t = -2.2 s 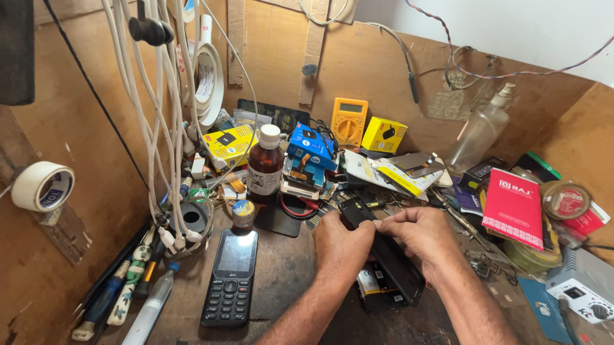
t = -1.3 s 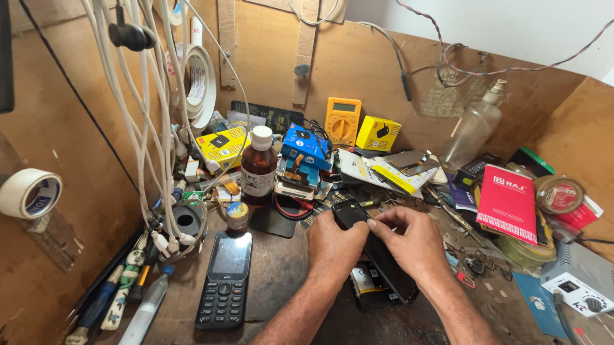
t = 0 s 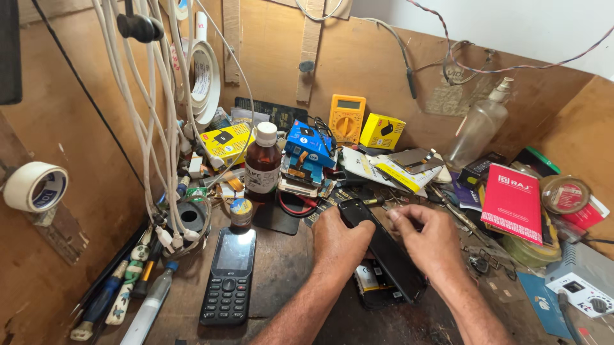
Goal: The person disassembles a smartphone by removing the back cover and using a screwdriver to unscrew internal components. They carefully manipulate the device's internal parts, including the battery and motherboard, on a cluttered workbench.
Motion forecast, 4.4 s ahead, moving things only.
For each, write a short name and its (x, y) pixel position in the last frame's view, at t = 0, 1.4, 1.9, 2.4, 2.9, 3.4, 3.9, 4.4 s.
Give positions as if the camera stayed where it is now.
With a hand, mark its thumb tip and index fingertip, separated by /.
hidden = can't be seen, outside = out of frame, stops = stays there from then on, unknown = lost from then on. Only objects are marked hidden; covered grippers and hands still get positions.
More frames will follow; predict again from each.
black phone back cover: (382, 249) (383, 249) (392, 251) (390, 261) (383, 258) stops
left hand: (366, 221)/(361, 219) (367, 221)/(361, 218) (367, 219)/(356, 206) (364, 234)/(356, 215) stops
right hand: (393, 216)/(395, 220) (399, 222)/(402, 220) (406, 239)/(404, 236) (391, 239)/(392, 229) (377, 234)/(383, 229) (376, 234)/(381, 229) (395, 239)/(397, 231) (387, 239)/(388, 234)

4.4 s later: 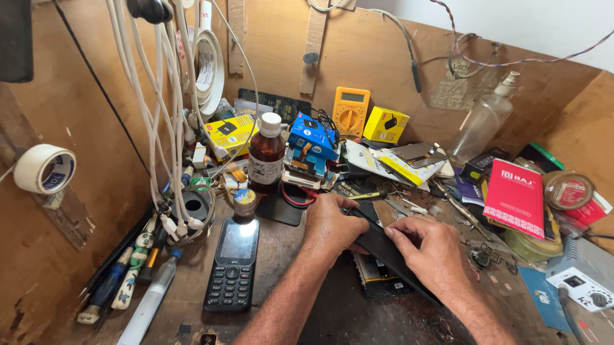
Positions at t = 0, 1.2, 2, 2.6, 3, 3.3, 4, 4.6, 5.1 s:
black phone back cover: (388, 254) (380, 240) (366, 241) stops
left hand: (366, 223)/(357, 208) (389, 222)/(380, 212) (386, 226)/(372, 214) (379, 224)/(370, 215) (379, 224)/(365, 212) (381, 225)/(368, 213) (380, 225)/(368, 213) (377, 214)/(366, 207) (377, 215)/(365, 210)
right hand: (391, 231)/(392, 227) (413, 247)/(400, 268) (393, 249)/(388, 272) (464, 251)/(450, 265) (438, 250)/(435, 252) (417, 237)/(421, 241) (415, 239)/(418, 246) stops

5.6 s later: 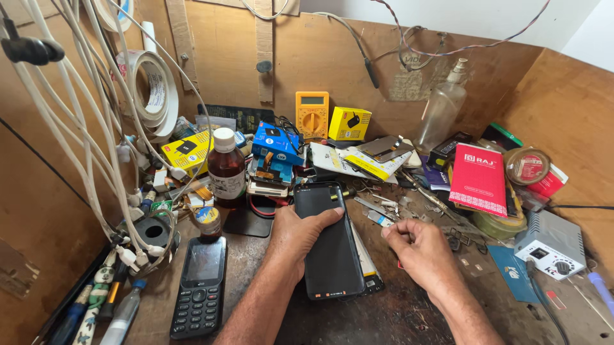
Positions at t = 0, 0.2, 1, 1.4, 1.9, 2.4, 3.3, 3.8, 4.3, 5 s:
left hand: (339, 212)/(330, 211) (341, 209)/(332, 208) (344, 209)/(339, 206) stops
right hand: (385, 231)/(386, 239) (386, 233)/(388, 239) (367, 203)/(362, 209) (364, 204)/(360, 210) (362, 203)/(357, 211) (358, 201)/(345, 207) (369, 211)/(362, 217) (357, 203)/(355, 207) (358, 204)/(353, 206) (371, 213)/(362, 203)

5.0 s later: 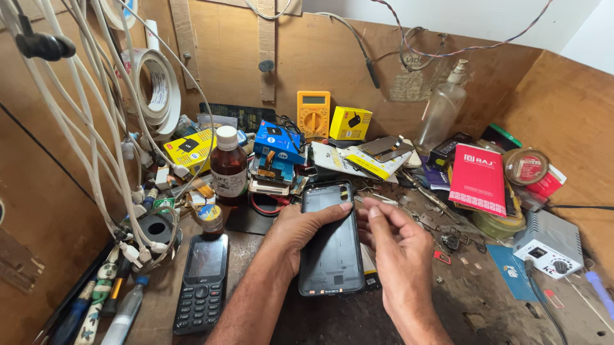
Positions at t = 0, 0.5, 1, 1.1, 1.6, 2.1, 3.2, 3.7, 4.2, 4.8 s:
black phone back cover: (330, 239) (330, 240) (332, 241) (332, 241) (338, 232) (369, 229) (402, 219) stops
smartphone body with exposed battery: (367, 263) (367, 263) (367, 263) (367, 263) (367, 263) (367, 263) (367, 263) (357, 206) (372, 222) (387, 231)
left hand: (347, 208)/(343, 207) (346, 210)/(341, 206) (345, 210)/(335, 208) (346, 210)/(336, 208) (335, 205)/(335, 206) (327, 182)/(328, 216) (292, 175)/(306, 193) (297, 177)/(308, 194) (306, 179)/(303, 182) (313, 205)/(319, 193)
right hand: (374, 210)/(364, 201) (367, 216)/(363, 203) (368, 218)/(365, 206) (367, 219)/(366, 206) (383, 231)/(376, 226) (406, 240)/(402, 235) (372, 262)/(395, 243) (331, 275)/(369, 232) (341, 277)/(380, 239) (338, 273)/(380, 237)

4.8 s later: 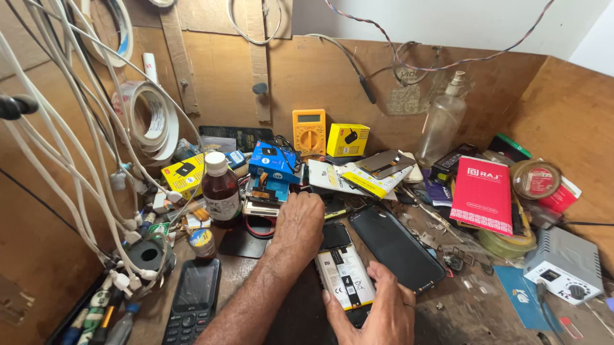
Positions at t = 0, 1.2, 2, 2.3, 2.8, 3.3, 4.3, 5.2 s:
smartphone body with exposed battery: (343, 274) (345, 277) (305, 230) (267, 219) (281, 251) (314, 264) (313, 278) (319, 265)
small brass screwdriver: (329, 216) (399, 268) (396, 291) (345, 256) (322, 242) (391, 228) (364, 219) (351, 214)
left hand: (309, 226)/(314, 214) (324, 273)/(312, 266) (295, 228)/(289, 223) (254, 212)/(260, 207) (277, 242)/(278, 223) (321, 252)/(313, 219) (312, 246)/(313, 222) (313, 237)/(310, 211)
right hand: (332, 299)/(375, 261) (384, 263)/(380, 279) (396, 268)/(381, 275) (341, 264)/(343, 257) (316, 254)/(327, 249) (381, 231)/(391, 225) (362, 222)/(393, 186) (341, 221)/(364, 186)

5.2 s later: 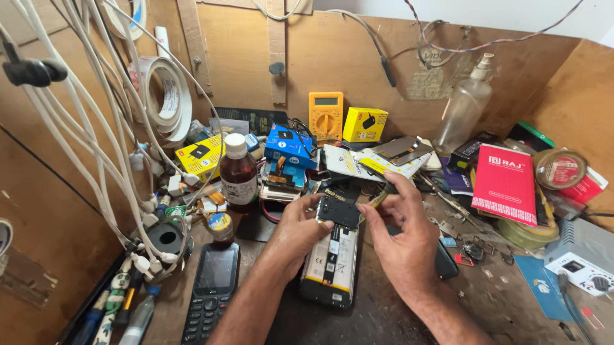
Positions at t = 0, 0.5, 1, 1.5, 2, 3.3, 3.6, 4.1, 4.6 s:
small brass screwdriver: (376, 201) (376, 195) (376, 201) (379, 200) (376, 200) (382, 203) (384, 198) (379, 194) (360, 193)
right hand: (364, 208)/(390, 172) (364, 201)/(388, 164) (371, 199)/(387, 170) (384, 198)/(394, 167) (375, 202)/(393, 169) (388, 198)/(401, 167) (384, 202)/(404, 163) (382, 197)/(403, 164) (359, 197)/(376, 164)

